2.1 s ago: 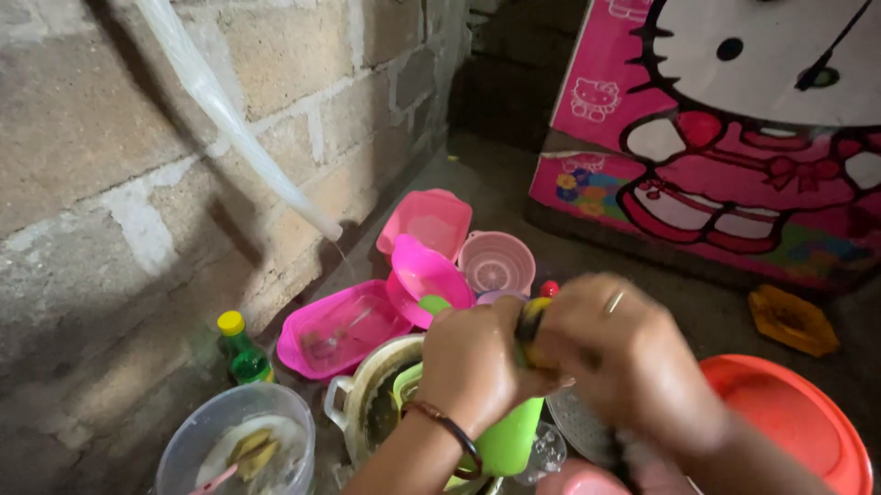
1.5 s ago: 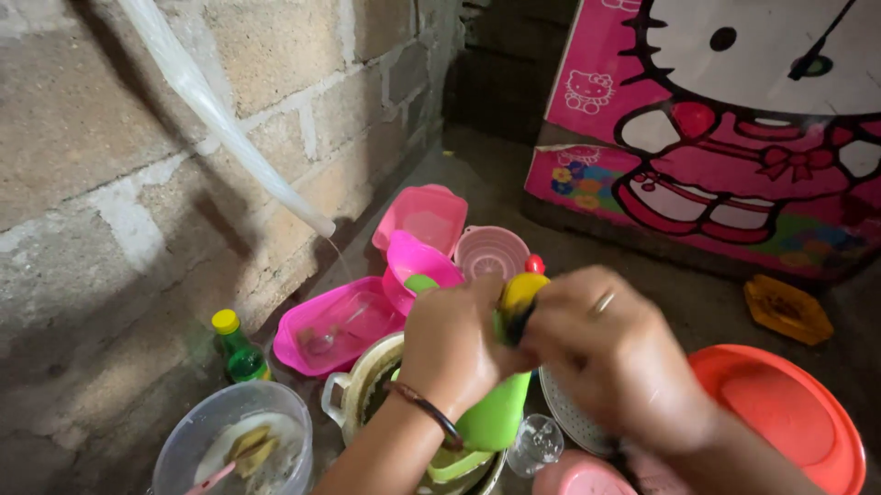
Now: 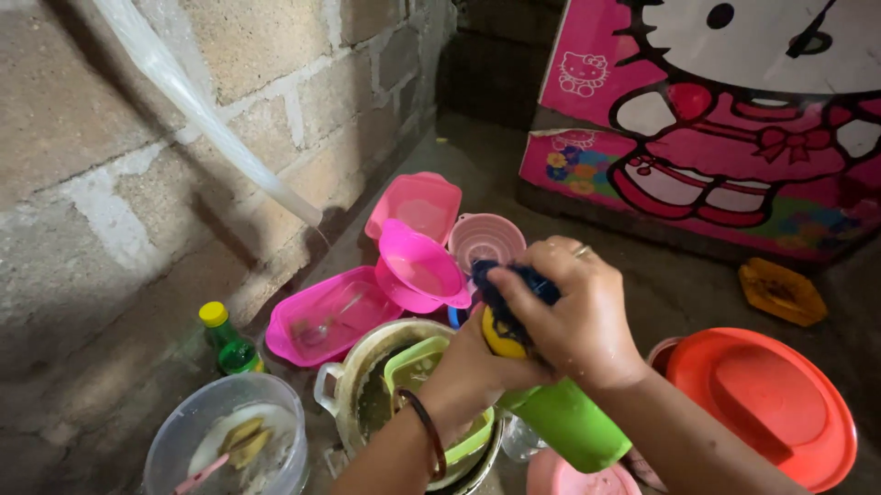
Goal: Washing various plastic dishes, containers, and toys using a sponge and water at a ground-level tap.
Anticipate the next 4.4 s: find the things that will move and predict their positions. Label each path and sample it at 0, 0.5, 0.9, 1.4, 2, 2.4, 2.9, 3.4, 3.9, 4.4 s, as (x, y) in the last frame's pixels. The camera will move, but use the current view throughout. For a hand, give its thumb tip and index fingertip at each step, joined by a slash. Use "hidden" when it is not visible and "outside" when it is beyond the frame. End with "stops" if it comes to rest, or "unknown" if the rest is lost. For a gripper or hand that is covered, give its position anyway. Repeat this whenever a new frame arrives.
green plastic dipper with yellow duck: (557, 406) (501, 333) (479, 314) (471, 302) (515, 339) (537, 348) (505, 266) (507, 263) (506, 299) (519, 313)
dark blue mesh scrubber: (512, 292) (535, 282) (516, 287) (512, 286) (522, 284) (544, 271) (586, 264) (629, 256) (555, 267) (600, 268)
left hand: (557, 378)/(539, 316) (527, 330)/(511, 275) (533, 317)/(518, 270) (523, 318)/(520, 274) (522, 367)/(523, 344) (526, 375)/(524, 366) (474, 254)/(507, 233) (506, 292)/(505, 262) (519, 339)/(519, 318) (484, 320)/(506, 286)
right hand: (499, 273)/(520, 265) (534, 307)/(539, 276) (525, 313)/(520, 287) (511, 314)/(505, 290) (518, 266)/(515, 254) (529, 274)/(533, 263) (567, 288)/(585, 255) (648, 210)/(625, 219) (549, 259)/(565, 255) (585, 233)/(602, 231)

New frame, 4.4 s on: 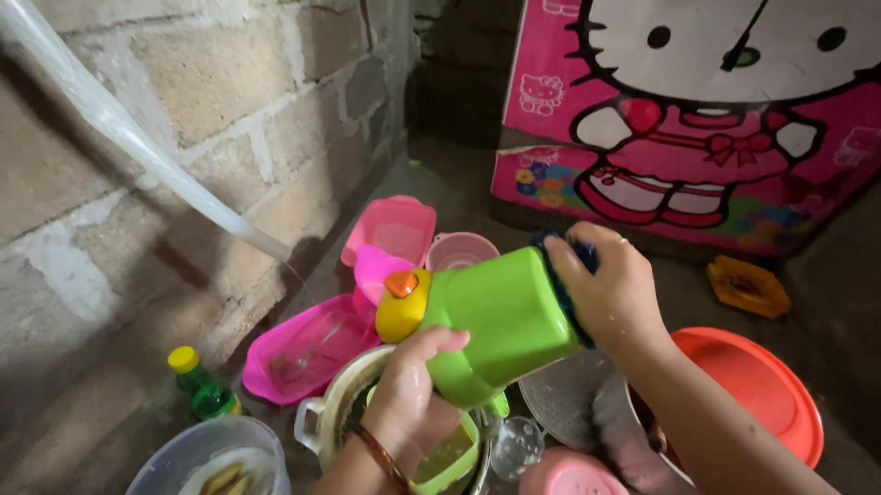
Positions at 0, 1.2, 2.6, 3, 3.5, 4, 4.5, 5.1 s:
green plastic dipper with yellow duck: (493, 325) (454, 333) (467, 287) (477, 271) (456, 275) (442, 277) (464, 294) (463, 245)
dark blue mesh scrubber: (569, 275) (509, 285) (459, 302) (474, 302) (478, 301) (505, 359) (504, 410) (499, 366)
left hand: (458, 335)/(479, 299) (435, 333)/(461, 301) (403, 292)/(452, 280) (424, 288)/(472, 283) (421, 285)/(469, 280) (403, 261)/(440, 241) (406, 268)/(447, 258) (435, 280)/(459, 281)
right hand: (552, 242)/(569, 239) (508, 306)/(519, 298) (457, 347)/(469, 333) (455, 351)/(454, 327) (456, 353)/(455, 337) (507, 327)/(490, 312) (460, 391)/(454, 387) (465, 339)/(464, 351)

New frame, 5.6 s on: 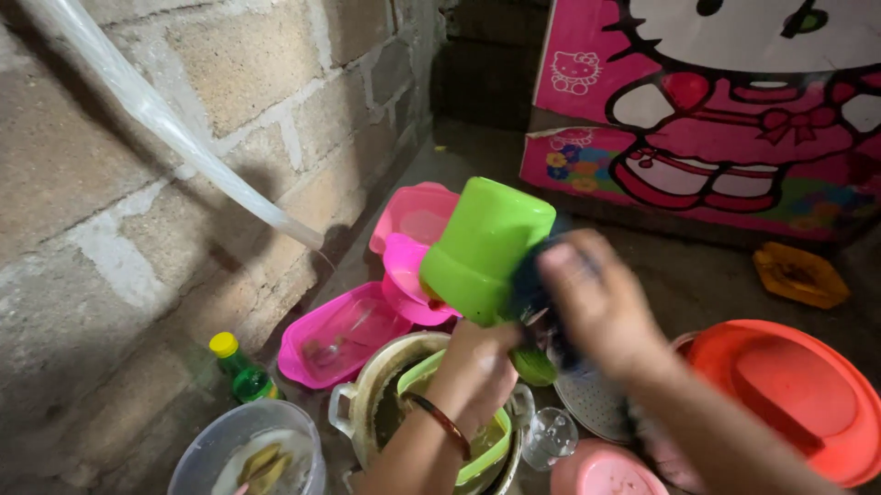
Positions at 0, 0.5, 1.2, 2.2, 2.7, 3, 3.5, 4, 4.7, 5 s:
green plastic dipper with yellow duck: (485, 252) (487, 206) (475, 212) (493, 220) (521, 282) (522, 325) (522, 325) (522, 325) (436, 255) (465, 248)
dark blue mesh scrubber: (537, 292) (550, 294) (543, 319) (531, 359) (536, 393) (601, 358) (573, 385) (565, 364) (516, 238) (457, 285)
left hand: (517, 305)/(523, 291) (517, 321)/(515, 305) (493, 276)/(504, 265) (509, 285)/(501, 262) (492, 288)/(498, 296) (450, 307)/(453, 304) (462, 321)/(464, 320) (463, 332)/(468, 333) (449, 283)/(448, 296) (475, 322)/(483, 336)
right hand: (542, 267)/(545, 257) (527, 296)/(535, 282) (537, 275)/(525, 279) (498, 347)/(494, 319) (512, 384)/(499, 363) (570, 332)/(567, 324) (532, 355)/(555, 327) (552, 329)/(569, 341) (524, 187)/(516, 193) (473, 285)/(453, 252)

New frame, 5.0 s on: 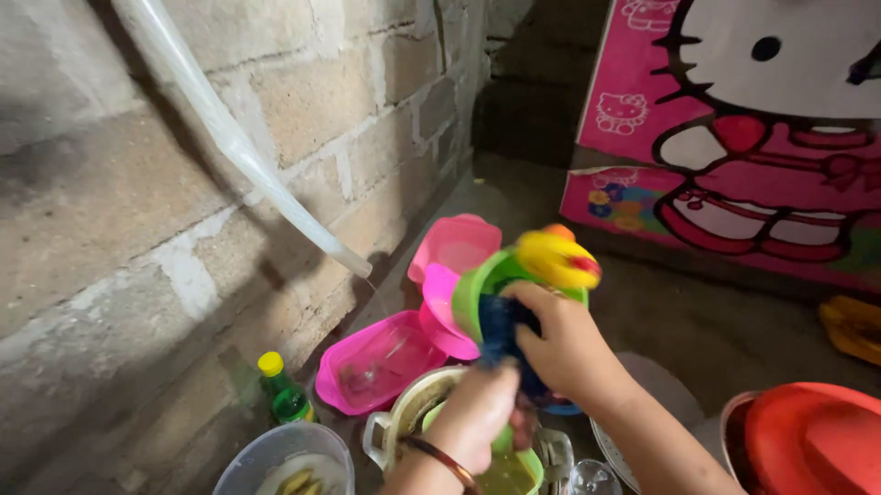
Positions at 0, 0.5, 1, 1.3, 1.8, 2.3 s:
green plastic dipper with yellow duck: (507, 289) (548, 356) (545, 329) (529, 317) (498, 295) (582, 343)
dark blue mesh scrubber: (507, 333) (510, 349) (514, 364) (518, 372) (606, 387) hidden
left hand: (520, 370)/(528, 386) (543, 437)/(549, 448) (537, 428)/(530, 434) (526, 421)/(519, 427) (504, 390)/(499, 386) (554, 434)/(558, 402)
right hand: (523, 333)/(504, 299) (517, 372)/(511, 351) (509, 361)/(499, 336) (502, 337)/(494, 322) (591, 367)/(591, 344) (531, 354)/(532, 328)

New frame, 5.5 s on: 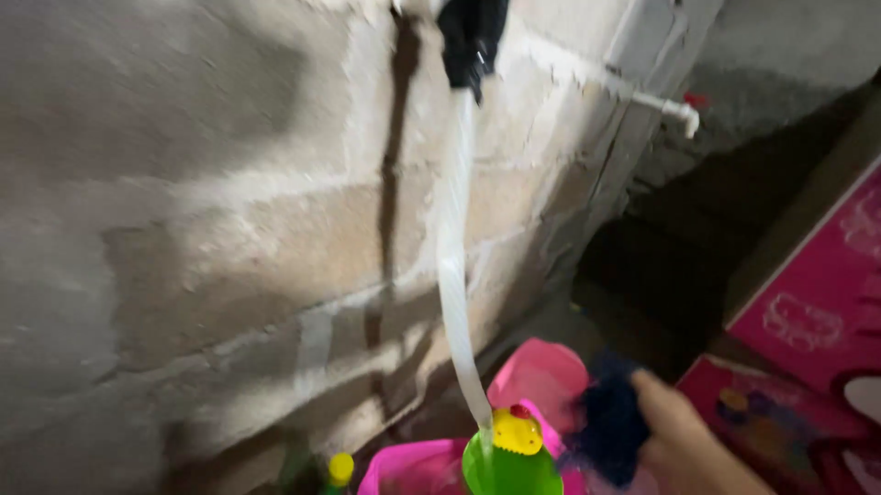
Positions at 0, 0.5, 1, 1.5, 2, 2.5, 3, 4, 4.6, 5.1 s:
green plastic dipper with yellow duck: hidden hidden (515, 445) (505, 446) (506, 446) (509, 421) (550, 417) (534, 428) (551, 480) (509, 439)
dark blue mesh scrubber: (606, 419) (500, 489) (515, 494) (521, 479) (521, 483) (530, 470) (595, 470) outside outside (515, 448)
right hand: (623, 368)/(595, 381) (496, 456)/(498, 440) (517, 463)/(523, 466) (519, 494)/(500, 468) (509, 439)/(490, 436) (517, 434)/(516, 430) (588, 434)/(581, 431) outside/(515, 479) (596, 450)/(580, 457) (523, 450)/(532, 442)

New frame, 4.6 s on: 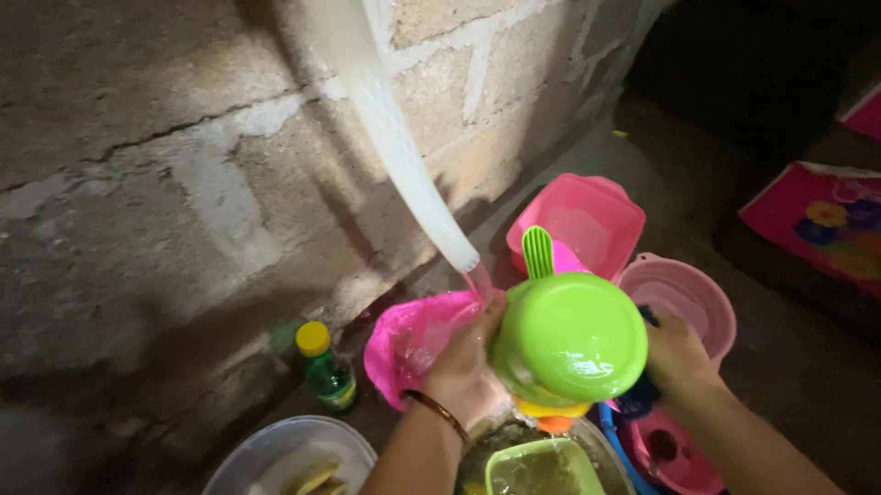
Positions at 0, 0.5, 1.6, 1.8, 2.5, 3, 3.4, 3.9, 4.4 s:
green plastic dipper with yellow duck: (567, 337) (514, 294) (538, 305) (539, 306) (562, 386) (498, 304) (505, 286) (486, 295) (469, 269)
dark blue mesh scrubber: (641, 382) (516, 306) (587, 347) (625, 264) (586, 341) (561, 371) (561, 362) (535, 303) (502, 320)
left hand: (496, 296)/(528, 296) (537, 329)/(543, 319) (465, 282)/(515, 268) (476, 273)/(522, 267) (529, 333)/(536, 332) (441, 289)/(485, 282) (479, 283)/(514, 282) (482, 299)/(506, 303) (474, 283)/(489, 279)
right hand: (630, 300)/(608, 308) (526, 308)/(541, 297) (609, 286)/(581, 286) (632, 239)/(627, 247) (527, 311)/(527, 315) (545, 301)/(516, 316) (559, 294)/(543, 307) (522, 318)/(533, 297) (500, 337)/(508, 315)

